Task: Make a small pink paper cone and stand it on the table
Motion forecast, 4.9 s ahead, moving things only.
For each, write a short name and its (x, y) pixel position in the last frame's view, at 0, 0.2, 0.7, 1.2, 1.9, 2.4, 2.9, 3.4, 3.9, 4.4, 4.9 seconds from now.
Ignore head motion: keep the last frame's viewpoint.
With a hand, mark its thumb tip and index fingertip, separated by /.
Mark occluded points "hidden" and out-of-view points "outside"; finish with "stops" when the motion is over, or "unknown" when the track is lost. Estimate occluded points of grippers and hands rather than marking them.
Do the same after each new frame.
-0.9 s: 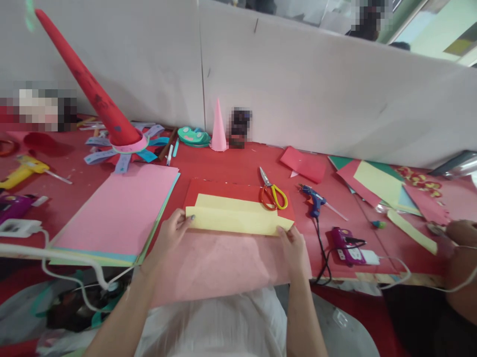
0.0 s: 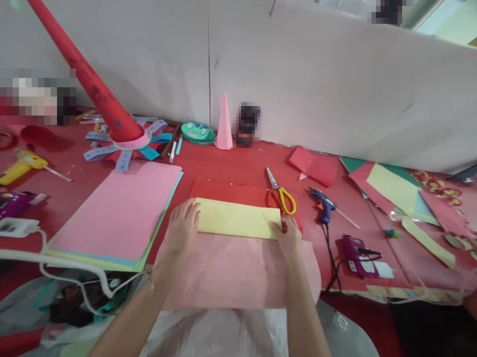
folded yellow paper sheet: (238, 219) (237, 220) (239, 220) (237, 221) (235, 221) (235, 222) (234, 222) (232, 212) (280, 214) (294, 215) (284, 169)
left hand: (199, 213)/(201, 207) (214, 224)/(218, 211) (215, 225)/(218, 211) (215, 225)/(219, 211) (189, 219)/(188, 215) (190, 219)/(188, 218) (193, 219)/(190, 213) (187, 219)/(184, 220) (221, 231)/(221, 232) (224, 221)/(226, 221) (233, 173)/(232, 181)
right hand: (273, 220)/(276, 222) (272, 220)/(275, 220) (282, 218)/(280, 215) (285, 219)/(291, 208) (256, 225)/(257, 215) (255, 225)/(257, 215) (256, 225)/(257, 215) (276, 233)/(275, 226) (234, 237)/(234, 218) (245, 224)/(249, 211) (243, 181)/(247, 177)

